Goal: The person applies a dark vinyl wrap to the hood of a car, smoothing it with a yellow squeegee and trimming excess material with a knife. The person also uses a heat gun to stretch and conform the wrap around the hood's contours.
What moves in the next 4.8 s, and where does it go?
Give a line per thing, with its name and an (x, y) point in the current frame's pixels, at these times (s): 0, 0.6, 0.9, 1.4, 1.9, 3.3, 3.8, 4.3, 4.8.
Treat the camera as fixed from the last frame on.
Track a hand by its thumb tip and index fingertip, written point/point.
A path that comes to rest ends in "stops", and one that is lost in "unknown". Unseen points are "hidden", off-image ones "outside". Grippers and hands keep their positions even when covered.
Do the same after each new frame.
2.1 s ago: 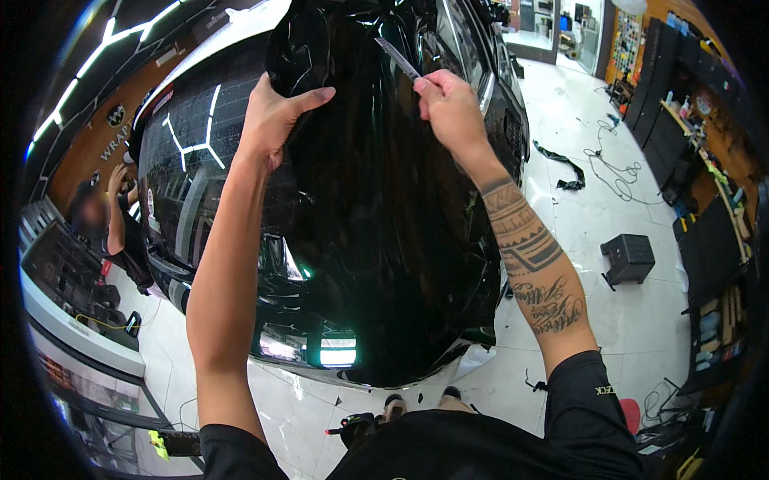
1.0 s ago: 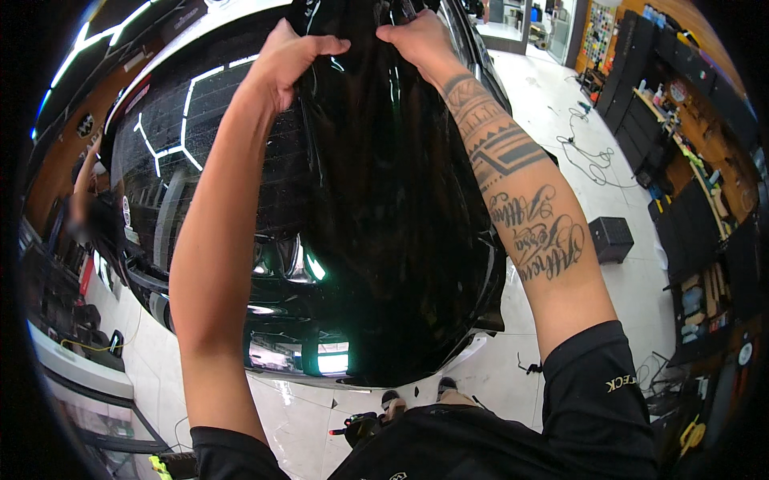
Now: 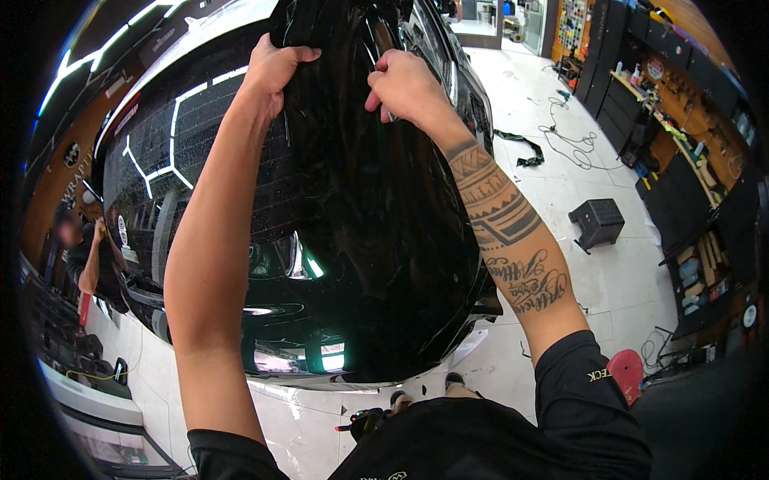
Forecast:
silver utility knife: (379, 66) (380, 72) (387, 83) (389, 149) (345, 230) (379, 11) outside outside outside
dark green vinyl wrap sheet: (364, 162) (367, 165) (369, 164) (374, 178) (381, 167) (367, 144) (369, 136) (397, 129) (392, 128)
left hand: (323, 48)/(297, 36) (324, 47)/(312, 31) (323, 45)/(312, 29) (327, 37)/(323, 25) (328, 35)/(323, 32) (276, 50)/(269, 53) (278, 45)/(253, 44) outside outside
right hand: (373, 79)/(374, 86) (372, 69)/(371, 77) (375, 79)/(376, 87) (380, 147)/(384, 151) (335, 217)/(341, 221) (393, 1)/(399, 3) outside outside outside

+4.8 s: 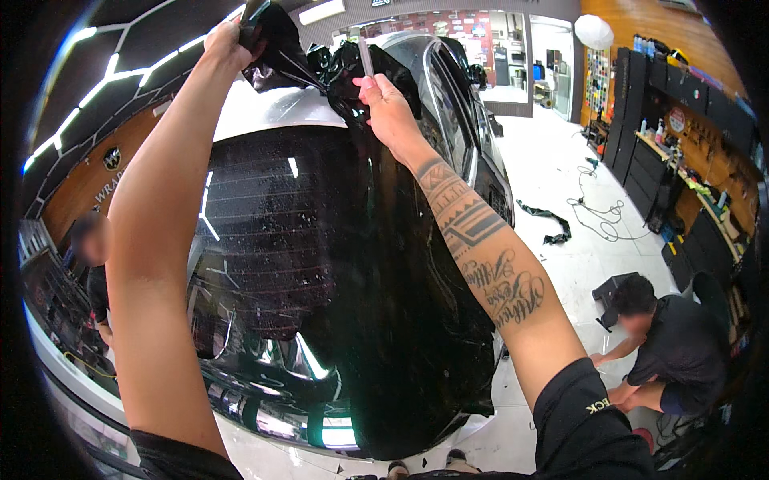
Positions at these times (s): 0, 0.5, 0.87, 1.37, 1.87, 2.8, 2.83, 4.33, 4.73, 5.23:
silver utility knife: (367, 62) (392, 76) (403, 57) (373, 105) (364, 108) (355, 124) (356, 124) (357, 111) (377, 102) (361, 161)
dark green vinyl wrap sheet: (396, 240) (416, 250) (410, 241) (380, 231) (385, 226) (396, 226) (397, 226) (399, 212) stops
crumpled dark vinyl offcut: (276, 50) (252, 46) (245, 90) (271, 92) stops
left hand: (237, 24)/(250, 13) (194, 23)/(201, 17) (221, 61)/(227, 54) (329, 153)/(316, 154) (342, 148)/(332, 132) (337, 146)/(328, 123) (337, 146)/(328, 123) (337, 139)/(334, 108) (330, 101)/(340, 87) (355, 52)/(349, 51)
right hand: (363, 79)/(356, 95) (375, 74)/(366, 86) (396, 62)/(400, 76) (402, 113)/(384, 106) (389, 106)/(383, 104) (372, 117)/(364, 114) (372, 117)/(363, 115) (371, 108)/(364, 101) (401, 102)/(399, 103) (380, 161)/(381, 152)

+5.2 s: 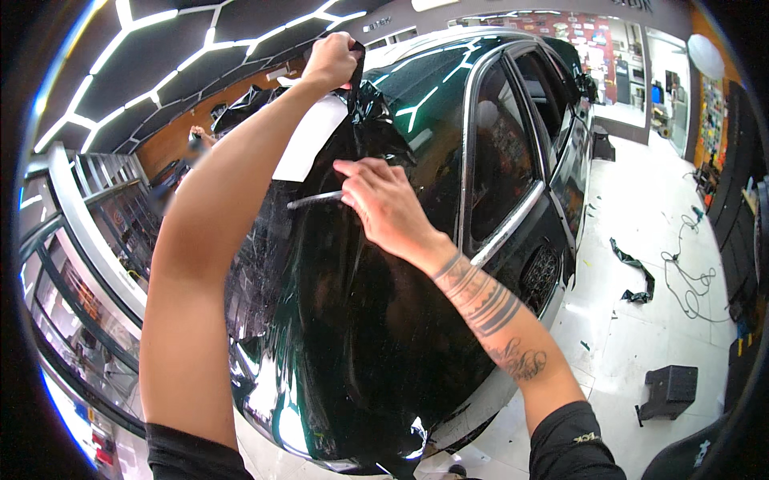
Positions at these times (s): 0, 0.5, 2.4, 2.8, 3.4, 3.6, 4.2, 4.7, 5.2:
silver utility knife: (318, 199) (345, 195) hidden hidden hidden hidden hidden hidden hidden
yellow squeegee: hidden hidden hidden hidden hidden hidden hidden (272, 479) (304, 341)
dark green vinyl wrap sheet: (348, 264) (365, 238) (359, 330) (359, 330) (359, 330) (359, 330) (359, 330) (359, 330) (368, 270)
left hand: (360, 55)/(357, 54) (399, 41)/(395, 17) (365, 144)/(359, 25) (145, 384)/(140, 350) outside outside outside (260, 472)/(262, 471) (340, 131)/(333, 104)
right hand: (346, 198)/(348, 189) (363, 198)/(369, 189) outside unknown

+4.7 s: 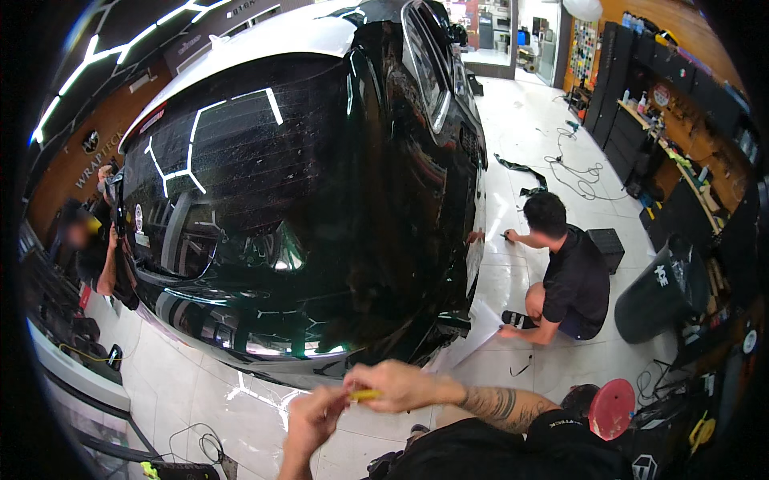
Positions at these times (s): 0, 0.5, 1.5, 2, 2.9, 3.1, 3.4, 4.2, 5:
yellow squeegee: (364, 395) (376, 159) (363, 47) (378, 52) (376, 47) (379, 29) (372, 60) (421, 50) (404, 60)
dark green vinyl wrap sheet: (390, 174) (377, 128) (378, 131) (367, 155) (375, 128) (373, 130) (376, 136) (373, 129) (369, 124)
left hand: (344, 401)/(349, 392) (368, 30)/(355, 17) (380, 24)/(379, 26) (375, 31)/(374, 22) (350, 43)/(343, 42) (347, 41)/(337, 41) (353, 44)/(342, 42) (363, 40)/(352, 32) (366, 33)/(358, 29)
right hand: (366, 409)/(351, 387) (377, 162)/(368, 143) (371, 53)/(372, 54) (378, 39)/(380, 36) (377, 42)/(360, 42) (385, 28)/(373, 29) (380, 52)/(367, 54) (382, 28)/(391, 28) (366, 41)/(367, 31)

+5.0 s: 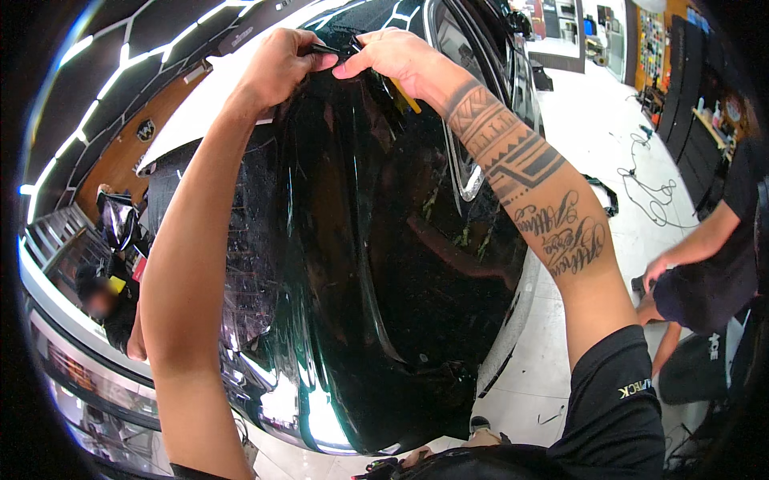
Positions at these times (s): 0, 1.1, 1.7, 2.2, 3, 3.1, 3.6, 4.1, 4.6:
yellow squeegee: (406, 95) (409, 102) (401, 105) (443, 144) (332, 76) (353, 78) (377, 81) (371, 96) (342, 110)
dark green vinyl wrap sheet: (348, 216) (352, 220) (350, 224) (339, 226) (350, 248) (353, 246) (352, 254) stops
left hand: (334, 63)/(326, 56) (342, 58)/(330, 47) (314, 45)/(317, 38) (334, 45)/(329, 35) (339, 50)/(343, 42) (349, 40)/(352, 32) (335, 48)/(334, 45) (310, 68)/(312, 54) (321, 72)/(324, 42)
right hand: (332, 79)/(346, 52) (341, 85)/(357, 70) (328, 64)/(366, 40) (420, 128)/(412, 94) (342, 79)/(343, 78) (347, 65)/(350, 62) (348, 50)/(348, 58) (353, 80)/(350, 83) (354, 91)/(324, 99)

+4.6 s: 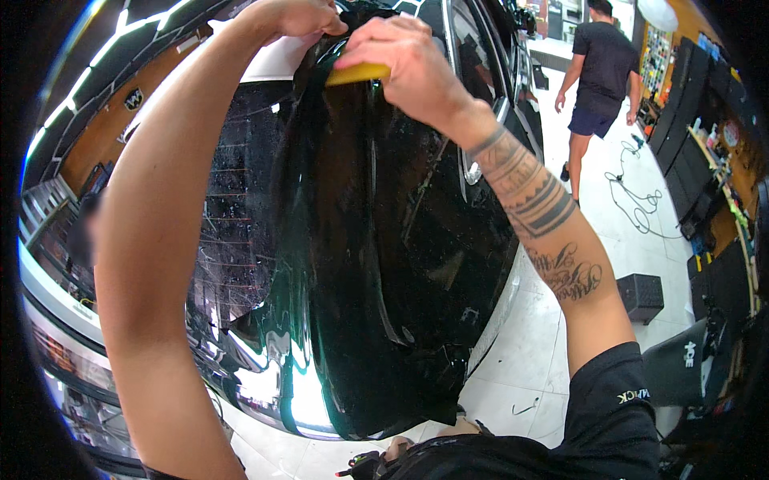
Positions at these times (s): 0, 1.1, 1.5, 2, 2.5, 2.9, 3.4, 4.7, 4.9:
yellow squeegee: (358, 74) (316, 45) (298, 44) (153, 219) hidden hidden hidden hidden hidden
dark green vinyl wrap sheet: (348, 222) (349, 258) stops
left hand: (337, 36)/(342, 8) (357, 150)/(345, 98) (322, 131)/(303, 82) (105, 180)/(149, 88) (372, 461)/(377, 461) (377, 479)/(376, 472) unknown
right hand: (374, 57)/(342, 62) (331, 30)/(313, 29) (313, 42)/(302, 29) (285, 107)/(224, 89) (367, 57)/(360, 40) (369, 51)/(343, 36) (393, 39)/(363, 30) (349, 38)/(340, 42) (346, 32)/(337, 39)

